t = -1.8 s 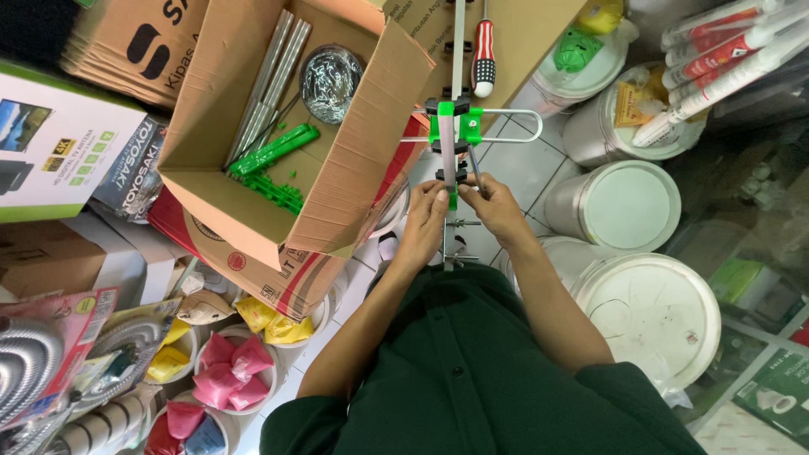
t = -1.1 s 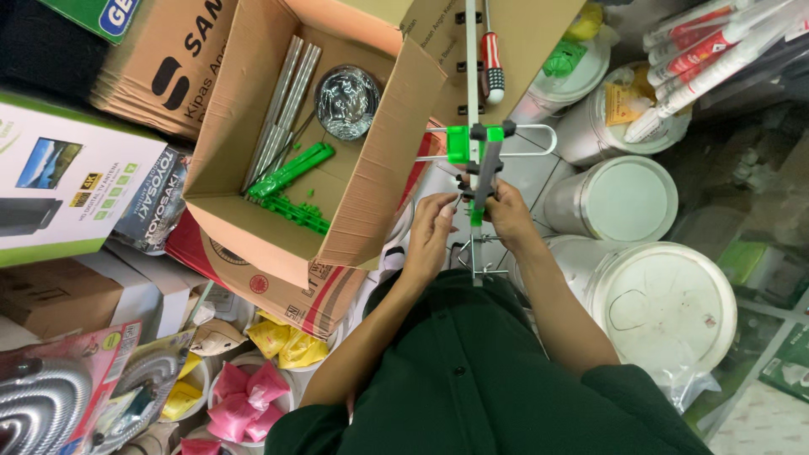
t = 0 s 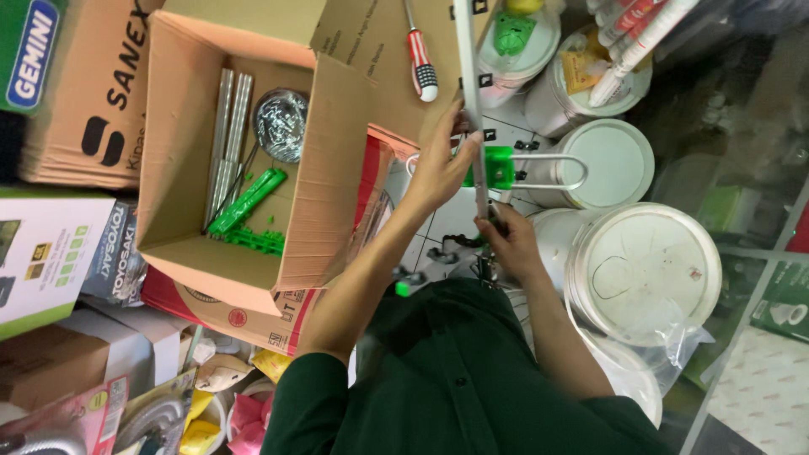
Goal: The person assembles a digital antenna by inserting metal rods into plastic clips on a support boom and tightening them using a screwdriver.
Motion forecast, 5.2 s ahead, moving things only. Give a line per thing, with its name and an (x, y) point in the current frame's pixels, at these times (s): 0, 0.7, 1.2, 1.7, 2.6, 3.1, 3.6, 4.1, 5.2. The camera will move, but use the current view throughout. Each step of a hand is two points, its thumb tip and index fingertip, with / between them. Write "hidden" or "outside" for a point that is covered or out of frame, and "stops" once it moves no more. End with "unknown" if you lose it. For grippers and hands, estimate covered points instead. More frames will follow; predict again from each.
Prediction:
antenna boom with black clips and green fittings: (477, 145) (515, 146) (554, 144) (551, 200) (562, 210) (597, 182) (570, 174) (575, 180) (535, 178)
short silver metal rod: (497, 221) (636, 185) (594, 144) (590, 171) (601, 258) (621, 232) (595, 223) (594, 288) (570, 310)
left hand: (479, 136)/(464, 101) (516, 167)/(510, 162) (535, 185)/(532, 175) (543, 152)/(554, 170) (573, 173)/(572, 171) (591, 193)/(592, 165) (571, 198)/(580, 175) (573, 200)/(586, 173) (539, 202)/(537, 141)
right hand: (478, 224)/(478, 217) (591, 176)/(610, 133) (557, 139)/(585, 104) (549, 190)/(566, 170) (559, 268)/(548, 234) (570, 243)/(571, 221) (548, 238)/(550, 206) (540, 318)/(558, 250) (519, 329)/(537, 255)

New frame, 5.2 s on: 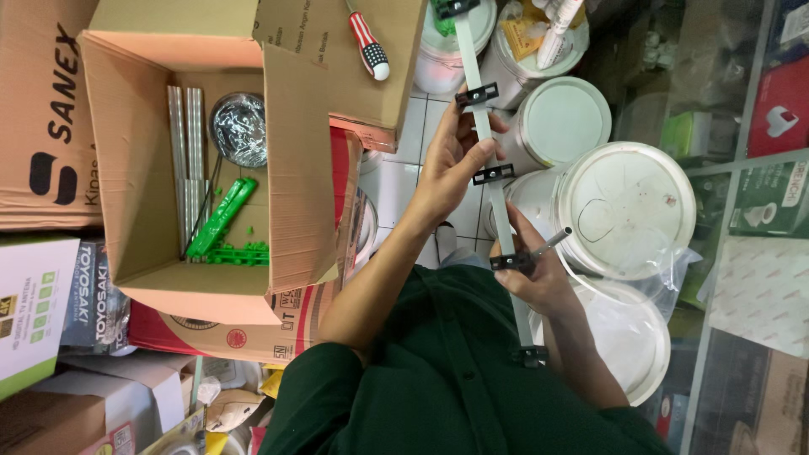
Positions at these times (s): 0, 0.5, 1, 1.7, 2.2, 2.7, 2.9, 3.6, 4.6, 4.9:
antenna boom with black clips and green fittings: (482, 124) (400, 90) (344, 42) outside outside outside outside outside outside (354, 19)
short silver metal rod: (546, 246) (433, 228) (398, 173) (391, 109) (384, 70) (382, 53) (382, 55) (397, 41) (415, 96) (427, 116)
screwdriver with flag-pattern handle: (363, 32) (363, 32) (363, 32) (363, 32) (363, 32) (363, 32) (363, 32) outside (316, 15) (307, 11)
left hand: (490, 145)/(475, 87) (410, 99)/(376, 35) (352, 53)/(324, 3) outside outside outside outside (368, 30)/(352, 4) (348, 55)/(312, 27) (366, 99)/(341, 75)
right hand: (501, 277)/(504, 202) (433, 242)/(434, 215) (384, 185)/(384, 168) (377, 125)/(377, 109) (369, 89)/(368, 77) (364, 79)/(362, 70) (365, 79)/(362, 70) (379, 72)/(375, 66) (399, 117)/(397, 96) (413, 132)/(413, 112)

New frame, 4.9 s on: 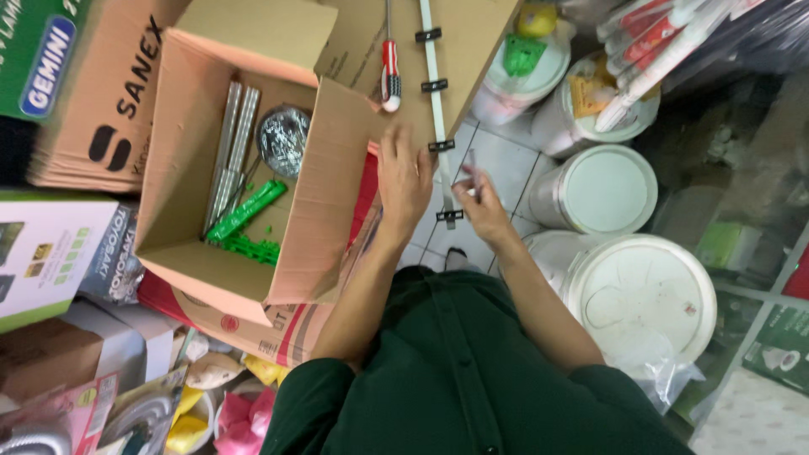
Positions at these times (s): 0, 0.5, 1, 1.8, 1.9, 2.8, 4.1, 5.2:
antenna boom with black clips and green fittings: (434, 78) (423, 159) (420, 166) (421, 170) (420, 170) stops
short silver metal rod: (475, 177) (446, 217) (438, 234) (458, 239) (456, 239) stops
left hand: (423, 154)/(406, 127) (430, 249)/(434, 228) (428, 247)/(434, 226) (431, 246)/(437, 226) (430, 246)/(437, 224) (433, 247)/(435, 222) (431, 243)/(440, 231) (415, 214)/(429, 224)
right hand: (458, 190)/(463, 169) (460, 227)/(453, 216) (453, 240)/(451, 231) (475, 247)/(468, 236) (472, 248)/(464, 237) (465, 244)/(460, 237) (455, 238)/(457, 236) (453, 237)/(453, 235)

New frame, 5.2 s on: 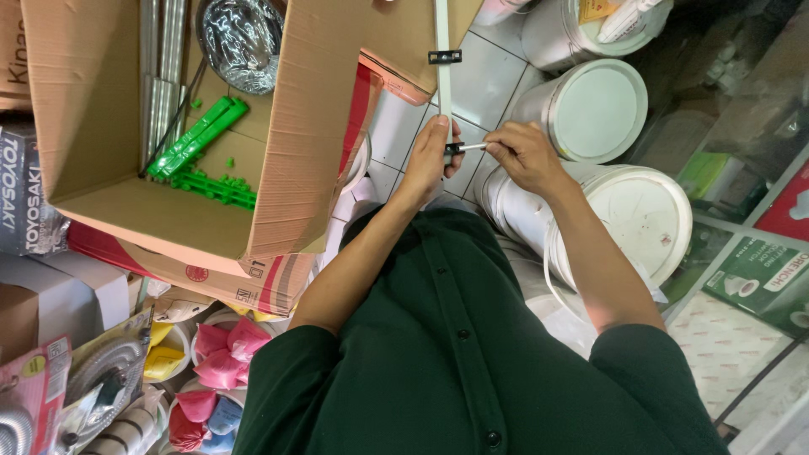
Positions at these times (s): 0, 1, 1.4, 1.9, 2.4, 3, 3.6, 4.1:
left hand: (440, 119)/(456, 132) (442, 117)/(456, 131) (442, 118)/(457, 135) (442, 116)/(456, 133) (443, 117)/(457, 132) (456, 159)/(459, 128) (435, 150)/(457, 134) (449, 158)/(450, 126)
right hand: (487, 148)/(487, 146) (498, 156)/(507, 154) (497, 155)/(507, 151) (489, 151)/(501, 150) (485, 153)/(492, 151) (494, 155)/(492, 147) (493, 153)/(495, 146) (484, 153)/(488, 148)

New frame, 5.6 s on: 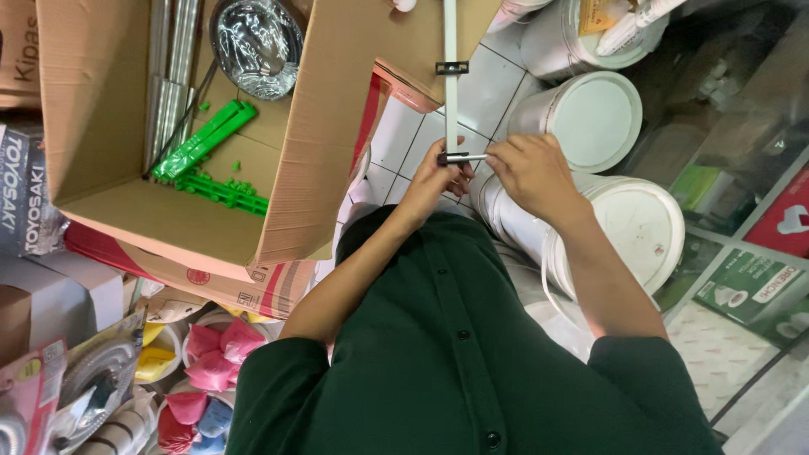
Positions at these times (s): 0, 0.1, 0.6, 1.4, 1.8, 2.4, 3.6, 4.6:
left hand: (454, 168)/(462, 140) (441, 148)/(462, 139) (442, 142)/(466, 143) (445, 146)/(465, 146) (439, 141)/(465, 142) (442, 140)/(465, 144) (442, 139)/(463, 145) (452, 163)/(441, 161)
right hand: (488, 162)/(491, 156) (483, 162)/(486, 158) (480, 164)/(485, 160) (474, 163)/(481, 166) (473, 163)/(481, 166) (472, 162)/(480, 166) (474, 157)/(474, 164) (472, 160)/(463, 149)

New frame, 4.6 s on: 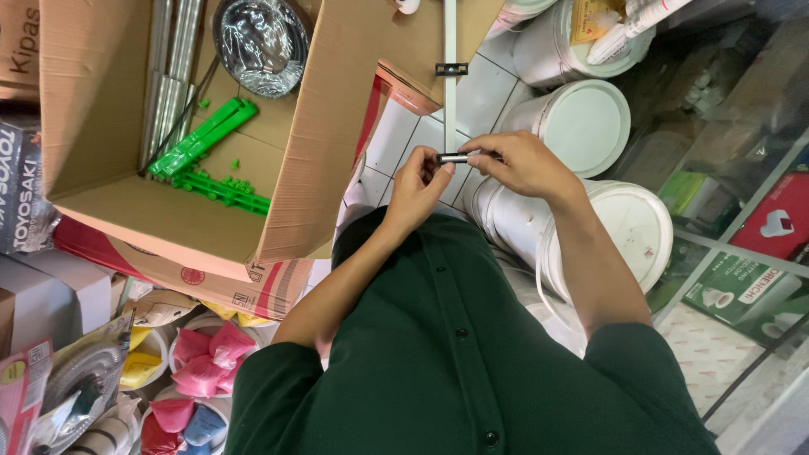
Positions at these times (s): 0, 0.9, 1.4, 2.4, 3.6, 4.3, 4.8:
left hand: (452, 166)/(440, 163) (440, 162)/(445, 162) (465, 168)/(471, 156) (460, 170)/(467, 150) (457, 157)/(464, 155) stops
right hand: (472, 163)/(463, 152) (482, 163)/(474, 151) (484, 169)/(492, 172) (496, 163)/(494, 157) (479, 168)/(463, 160) (479, 166)/(466, 165) (473, 166)/(452, 160)

